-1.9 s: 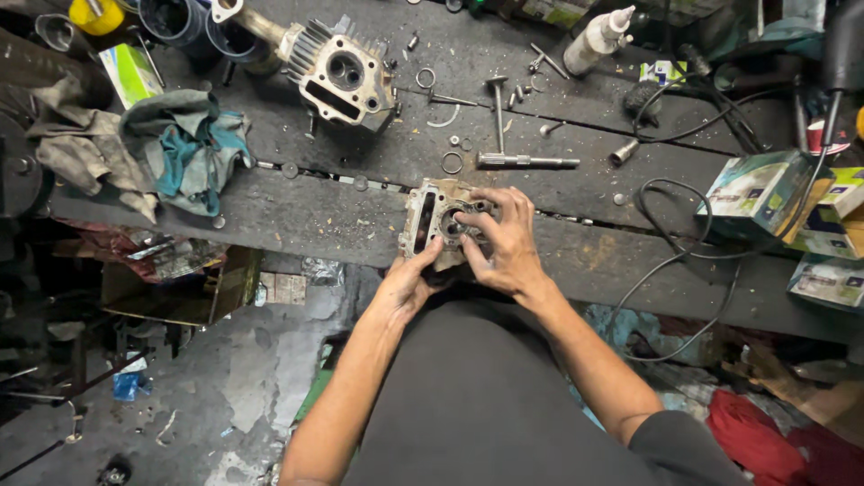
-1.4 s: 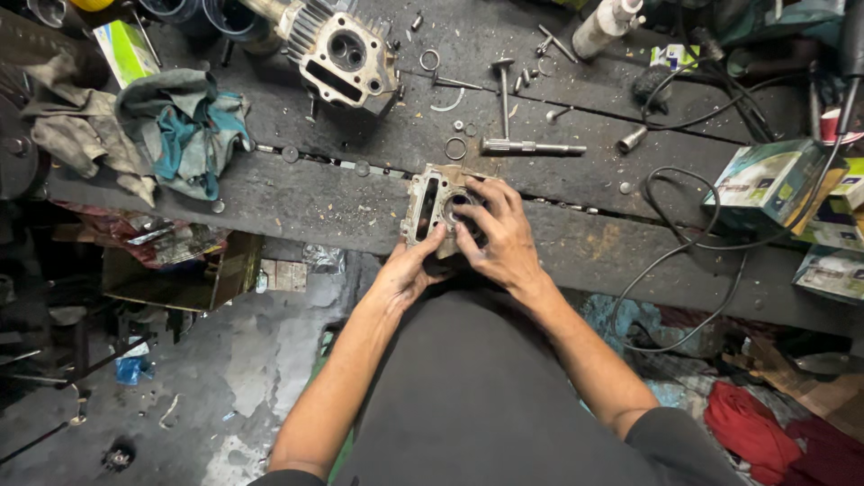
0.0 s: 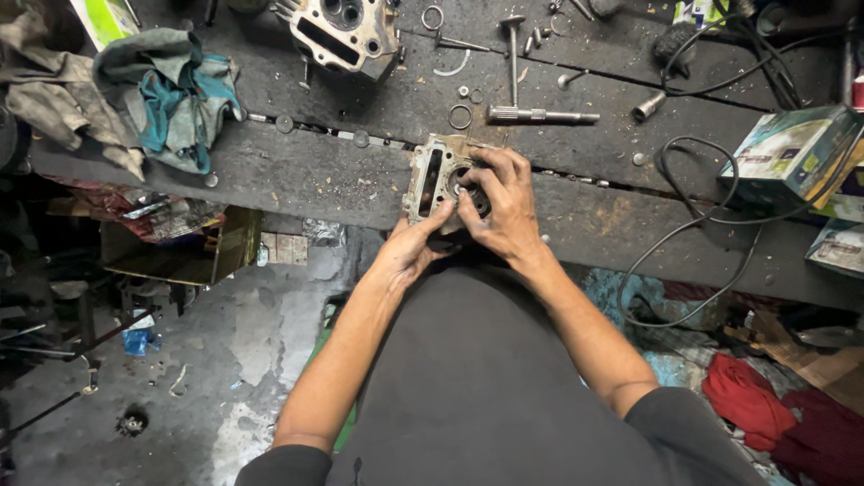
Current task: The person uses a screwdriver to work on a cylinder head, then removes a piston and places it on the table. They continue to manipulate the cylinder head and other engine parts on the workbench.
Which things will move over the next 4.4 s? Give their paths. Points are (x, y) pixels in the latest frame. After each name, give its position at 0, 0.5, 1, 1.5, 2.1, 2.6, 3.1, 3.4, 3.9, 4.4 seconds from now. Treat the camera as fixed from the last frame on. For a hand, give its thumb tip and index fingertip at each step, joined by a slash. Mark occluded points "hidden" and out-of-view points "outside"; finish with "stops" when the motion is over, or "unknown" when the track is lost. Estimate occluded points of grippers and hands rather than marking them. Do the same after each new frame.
bare metal cylinder head: (447, 184) (442, 184) (425, 196) (426, 191) (426, 191) (426, 191) (426, 191) (444, 180) (441, 181) (434, 187)
grey and teal rag: (167, 94) (167, 94) (167, 94) (184, 91) (355, 139) (285, 143) (188, 119) stops
small engine valve: (462, 190) (462, 183) hidden hidden hidden (411, 225) (513, 177) (506, 167) (465, 175) (460, 183)
left hand: (448, 205)/(446, 190) (450, 206)/(442, 180) (438, 226)/(428, 199) (172, 119)/(162, 128) (358, 201)/(335, 201) (219, 146)/(178, 120) (371, 222)/(346, 192) (432, 223)/(405, 195) (433, 215)/(416, 193) (435, 213)/(421, 192)
right hand: (464, 195)/(469, 178) (459, 195)/(467, 177) (655, 118)/(674, 107) (437, 227)/(441, 218) (379, 215)/(349, 216) (433, 239)/(446, 235) (524, 184)/(517, 163) (515, 167)/(505, 148) (470, 167)/(483, 163) (472, 196)/(468, 179)

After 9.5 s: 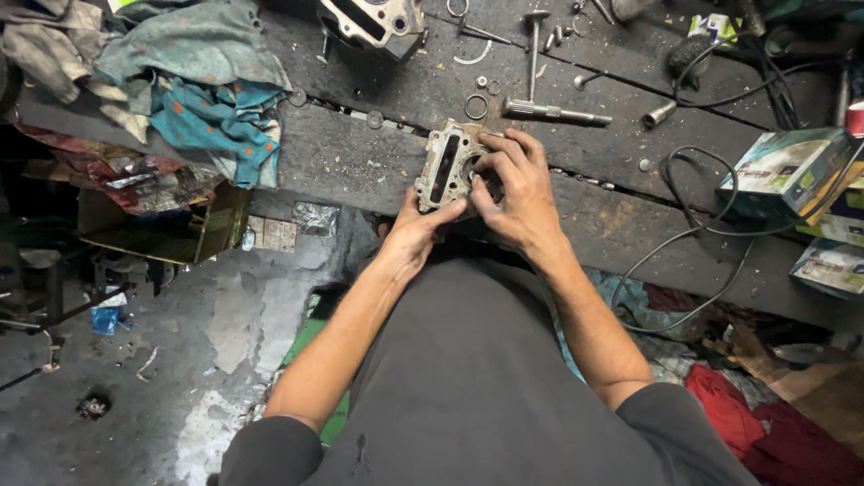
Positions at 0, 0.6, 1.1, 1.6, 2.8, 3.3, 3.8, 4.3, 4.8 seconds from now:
bare metal cylinder head: (455, 167) (469, 173) (484, 163) (473, 155) (457, 153) stops
small engine valve: (586, 80) (586, 80) (586, 80) (616, 49) (460, 162) (456, 168) stops
left hand: (461, 206)/(441, 175) (458, 194)/(397, 148) (500, 210)/(532, 145) (480, 213)/(433, 134) (441, 193)/(437, 184) (442, 188)/(420, 170) (443, 185)/(419, 170) (446, 185)/(427, 172) (449, 189)/(428, 170)
right hand: (480, 183)/(485, 166) (787, 41)/(821, 14) (652, 49)/(670, 38) (630, 63)/(637, 67) (467, 169)/(466, 152) (461, 185)/(456, 163) stops

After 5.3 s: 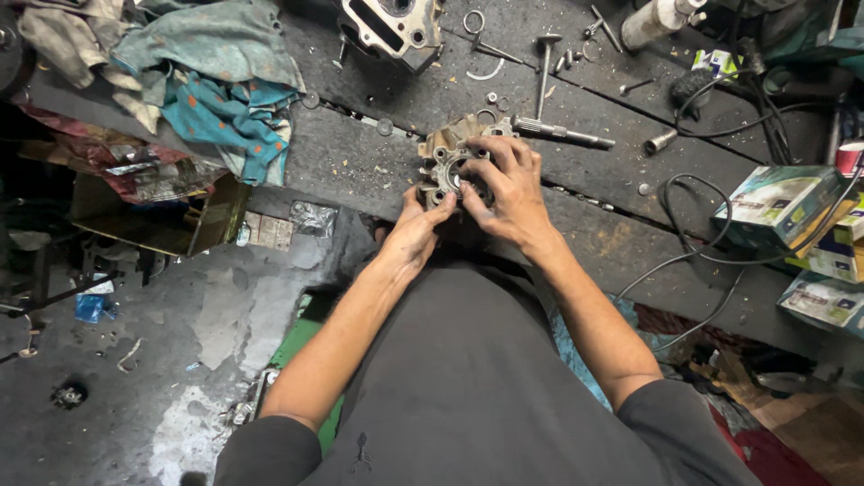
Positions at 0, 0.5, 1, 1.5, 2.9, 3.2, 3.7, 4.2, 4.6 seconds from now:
bare metal cylinder head: (463, 162) (461, 163) (464, 167) (474, 164) (475, 159) (485, 159) (484, 163) (477, 191) (475, 187)
left hand: (453, 196)/(433, 179) (453, 195)/(433, 177) (455, 199)/(440, 178) (455, 197)/(440, 177) (450, 192)/(439, 176) (464, 205)/(423, 174) (453, 220)/(437, 175) (448, 225)/(441, 175) (447, 221)/(432, 146)
right hand: (465, 192)/(466, 173) (465, 193)/(466, 174) (465, 194)/(462, 164) (655, 105)/(681, 74) (757, 103)/(768, 84) (803, 94)/(815, 83) (506, 189)/(519, 159) (511, 207)/(515, 193) (542, 207)/(531, 192)

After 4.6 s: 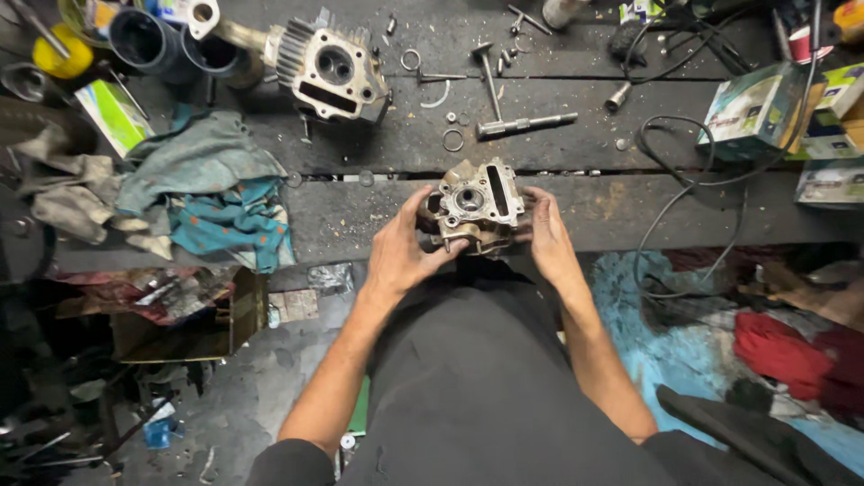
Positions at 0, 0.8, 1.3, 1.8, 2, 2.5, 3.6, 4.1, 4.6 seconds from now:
grey and teal rag: (211, 185) (205, 199) (421, 226) (486, 244) (455, 243) (454, 181) (281, 208) (306, 210) (257, 209)
left hand: (462, 246)/(427, 185) (194, 238)/(168, 214) (436, 273)/(422, 257) (432, 216)/(447, 250) (394, 206)/(427, 222) (427, 230)/(418, 222) (248, 160)/(261, 172) (303, 180)/(302, 163) (332, 132)/(281, 96)
right hand: (542, 202)/(527, 190) (476, 230)/(485, 223) (462, 301)/(450, 289) (519, 303)/(491, 275) (506, 264)/(495, 257) (461, 236)/(454, 206) (398, 261)/(371, 212) (483, 230)/(471, 204) (519, 168)/(514, 152)

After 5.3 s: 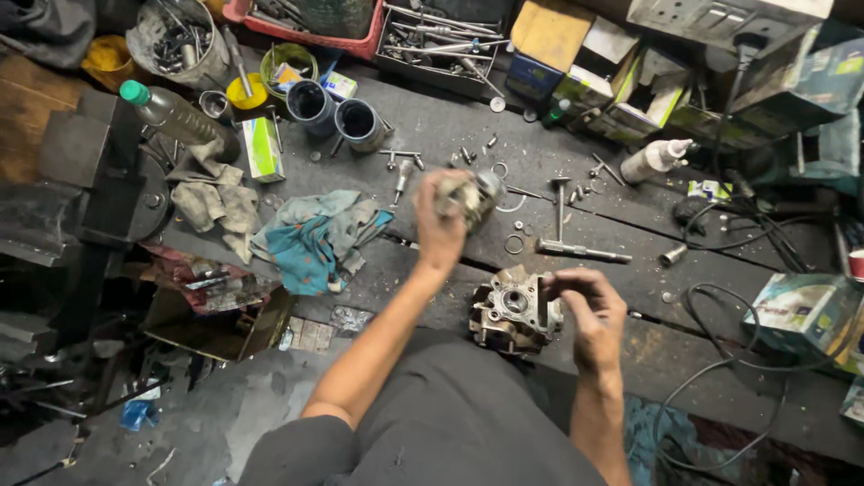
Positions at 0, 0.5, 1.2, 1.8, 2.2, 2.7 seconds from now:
bare metal cylinder head: (516, 309) (516, 309) (516, 309) (547, 316) (554, 314) (534, 301)
finned cylinder head with intake pipe: (463, 197) (507, 208) (496, 173) stops
left hand: (464, 188)/(457, 178) (440, 160)/(462, 161) (455, 230)/(455, 206) (484, 339)/(514, 289) (481, 322)/(509, 277) (488, 305)/(510, 269)
right hand: (566, 289)/(561, 275) (589, 282)/(585, 272) (545, 361)/(571, 290) (537, 354)/(567, 294) (541, 351)/(577, 298) (540, 337)/(575, 283)

